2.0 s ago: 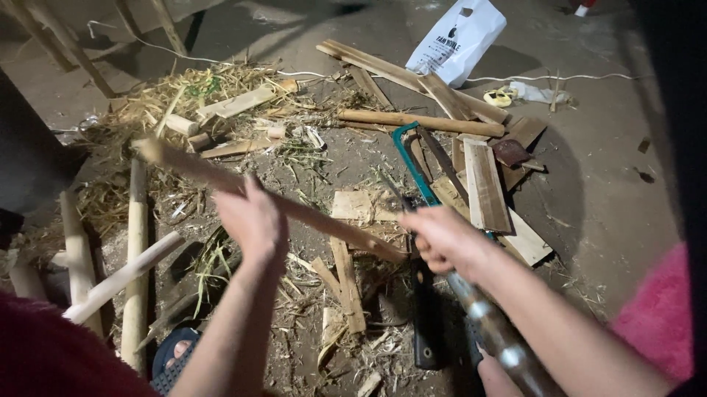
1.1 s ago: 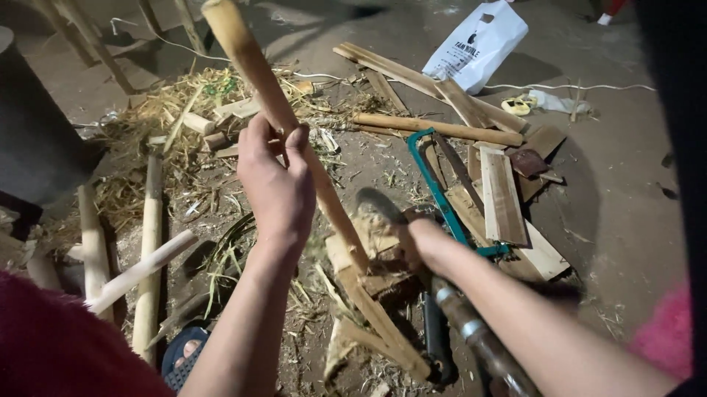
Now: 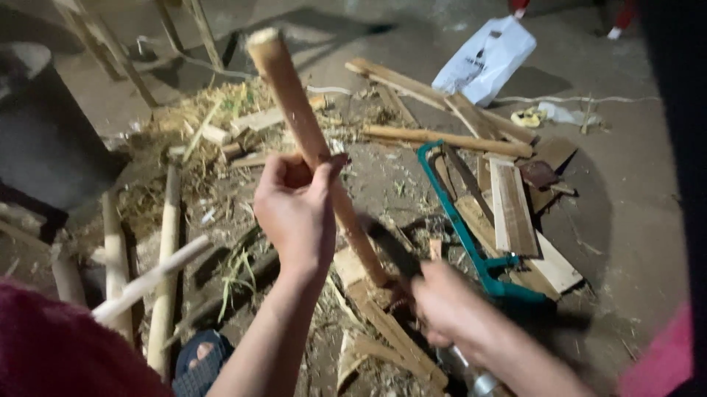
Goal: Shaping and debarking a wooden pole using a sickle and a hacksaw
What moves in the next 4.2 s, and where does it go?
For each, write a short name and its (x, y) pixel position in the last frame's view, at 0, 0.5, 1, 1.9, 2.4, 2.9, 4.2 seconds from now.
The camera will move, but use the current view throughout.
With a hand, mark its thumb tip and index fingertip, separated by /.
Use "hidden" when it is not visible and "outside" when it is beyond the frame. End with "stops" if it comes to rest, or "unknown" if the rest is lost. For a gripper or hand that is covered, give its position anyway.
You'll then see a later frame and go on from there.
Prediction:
wooden pole: (326, 176) (319, 169) (314, 186) (312, 189) (316, 186) (331, 180) (318, 179)
sickle with wooden handle: (422, 285) (418, 254) (426, 293) (411, 269) (419, 281) (422, 264) (411, 260)
left hand: (326, 169)/(318, 164) (327, 166)/(317, 164) (320, 168)/(308, 173) (316, 167)/(303, 178) (324, 163)/(308, 171) (339, 159)/(322, 174) (323, 159)/(308, 170)
right hand: (403, 283)/(398, 299) (387, 248)/(381, 274) (399, 287)/(387, 300) (380, 267)/(379, 292) (398, 281)/(392, 300) (399, 270)/(395, 288) (385, 259)/(385, 288)

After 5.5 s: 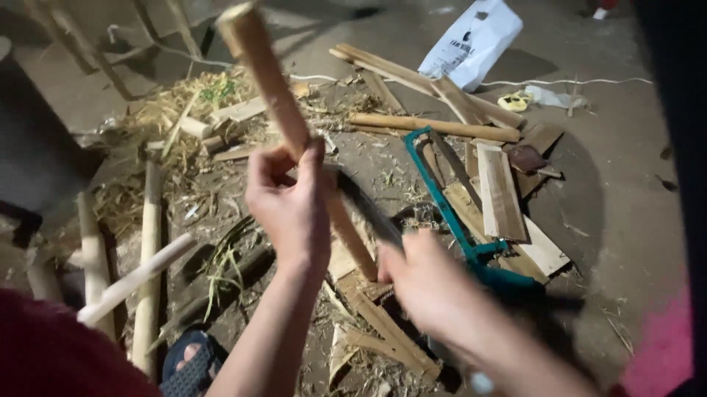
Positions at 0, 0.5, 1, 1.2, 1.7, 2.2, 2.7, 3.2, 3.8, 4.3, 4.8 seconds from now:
wooden pole: (309, 160) (304, 162) (307, 161) (302, 156) (300, 164) (292, 163) (280, 169) (300, 168) (293, 175) (296, 170) (308, 159)
sickle with wooden handle: (402, 248) (401, 241) (398, 248) (401, 238) (402, 267) (402, 255) (384, 247) (412, 282) (396, 263) (406, 282) (417, 282)
left hand: (321, 142)/(307, 154) (313, 147)/(299, 158) (325, 150)/(313, 156) (317, 146)/(309, 152) (307, 147)/(302, 148) (298, 142)/(280, 157) (289, 150)/(271, 165) (301, 152)/(286, 162) (295, 152)/(283, 165) (294, 144)/(286, 156) (306, 152)/(310, 139)
right hand: (381, 247)/(381, 277) (377, 250)/(378, 278) (391, 256)/(388, 279) (384, 249)/(385, 282) (394, 267)/(392, 288) (384, 264)/(378, 283) (365, 249)/(368, 287) (403, 288)/(398, 306) (384, 270)/(382, 292) (406, 289)/(400, 297) (404, 283)/(394, 292)

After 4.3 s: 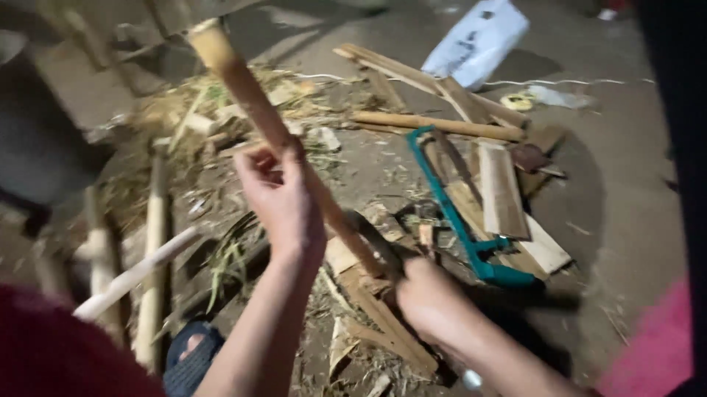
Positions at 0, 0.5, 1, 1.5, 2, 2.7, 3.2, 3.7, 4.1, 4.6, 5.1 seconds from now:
wooden pole: (298, 163) (310, 153) (300, 153) (280, 146) (297, 146) (273, 151) (281, 140) (278, 148) (278, 145) (277, 152) (267, 153)
sickle with wooden handle: (405, 278) (416, 277) (399, 241) (421, 253) (418, 258) (401, 259) (397, 242) (375, 224) (383, 226) (414, 261) (401, 255)
left hand: (296, 137)/(289, 149) (309, 145)/(313, 132) (300, 152)/(296, 138) (277, 139)/(282, 128) (306, 156)/(300, 134) (274, 155)/(272, 128) (282, 148)/(277, 125) (275, 154)/(269, 125) (273, 154)/(260, 129) (275, 148)/(251, 130) (273, 133)/(244, 133)
right hand: (405, 285)/(399, 292) (403, 278)/(393, 287) (386, 256)/(379, 276) (404, 254)/(399, 265) (403, 261)/(391, 267) (390, 249)/(382, 257) (380, 248)/(379, 268) (365, 230)/(361, 252) (370, 238)/(365, 263) (398, 263)/(395, 272) (387, 260)/(387, 277)

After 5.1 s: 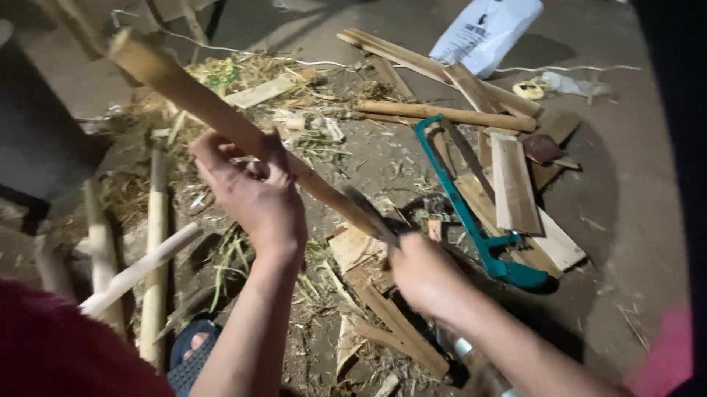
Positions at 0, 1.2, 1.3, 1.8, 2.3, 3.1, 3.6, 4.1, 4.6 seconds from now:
wooden pole: (263, 149) (278, 144) (288, 139) (275, 149) (266, 154) (307, 131) (301, 133) (310, 125) (291, 137)
sickle with wooden handle: (405, 254) (413, 261) (416, 262) (419, 252) (380, 226) (399, 209) (400, 228) (415, 237) (388, 213)
left hand: (269, 127)/(237, 128) (299, 128)/(267, 135) (296, 132)/(279, 124) (286, 122)/(249, 137) (274, 130)/(250, 153) (299, 112)/(291, 100) (296, 118)/(287, 96) (296, 111)/(291, 90) (274, 121)/(272, 108)
right hand: (391, 259)/(391, 277) (400, 264)/(406, 278) (408, 264)/(408, 274) (396, 251)/(393, 272) (363, 230)/(354, 253) (383, 213)/(369, 245) (395, 230)/(380, 251) (397, 230)/(393, 258) (371, 218)/(365, 248)

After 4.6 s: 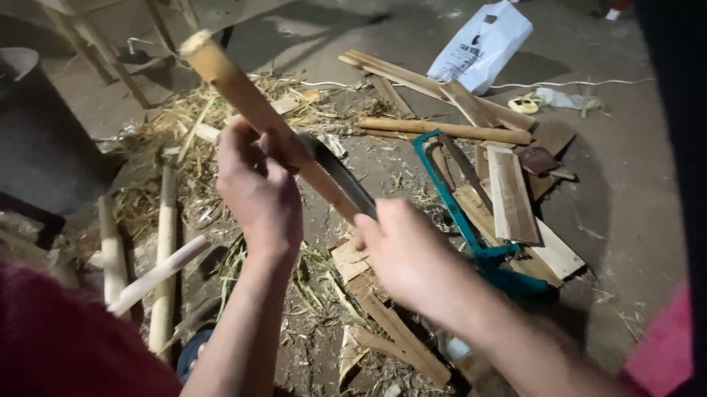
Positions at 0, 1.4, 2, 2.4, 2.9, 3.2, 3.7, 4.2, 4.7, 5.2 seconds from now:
wooden pole: (287, 149) (307, 130) (311, 139) (314, 138) (302, 141) (309, 136) (308, 123) (296, 133) (301, 121) (289, 131)
sickle with wooden handle: (381, 221) (398, 204) (399, 226) (414, 225) (414, 231) (392, 220) (405, 209) (391, 225) (408, 210) (390, 220)
left hand: (271, 134)/(268, 122) (300, 127)/(294, 106) (305, 123)/(297, 105) (304, 124)/(294, 110) (297, 123)/(286, 113) (304, 119)/(294, 111) (311, 111)/(298, 106) (297, 121)/(283, 120) (311, 113)/(295, 104) (296, 119)/(274, 120)
right hand: (364, 226)/(359, 255) (380, 210)/(374, 242) (389, 230)/(387, 246) (385, 215)/(381, 243) (393, 220)/(377, 237) (389, 232)/(383, 249) (383, 201)/(370, 232) (381, 234)/(377, 256) (385, 201)/(375, 233) (379, 226)/(374, 251)

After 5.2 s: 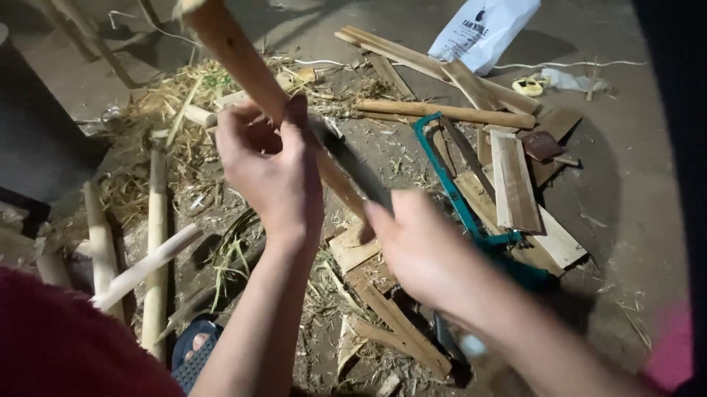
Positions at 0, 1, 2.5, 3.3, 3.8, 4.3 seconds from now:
wooden pole: (289, 121) (276, 138) (292, 124) (271, 134) (247, 170) (222, 136)
sickle with wooden handle: (394, 215) (423, 247) (402, 221) (385, 251) (395, 273) (375, 260)
left hand: (297, 108)/(274, 109) (275, 126)/(249, 110) (296, 124)/(285, 92) (281, 129)/(255, 94) (277, 174)/(267, 160) (243, 143)/(237, 118)
right hand: (383, 221)/(377, 248) (402, 238)/(398, 261) (384, 215)/(378, 251) (385, 265)/(385, 267) (376, 272)/(374, 262) (373, 270)/(375, 274)

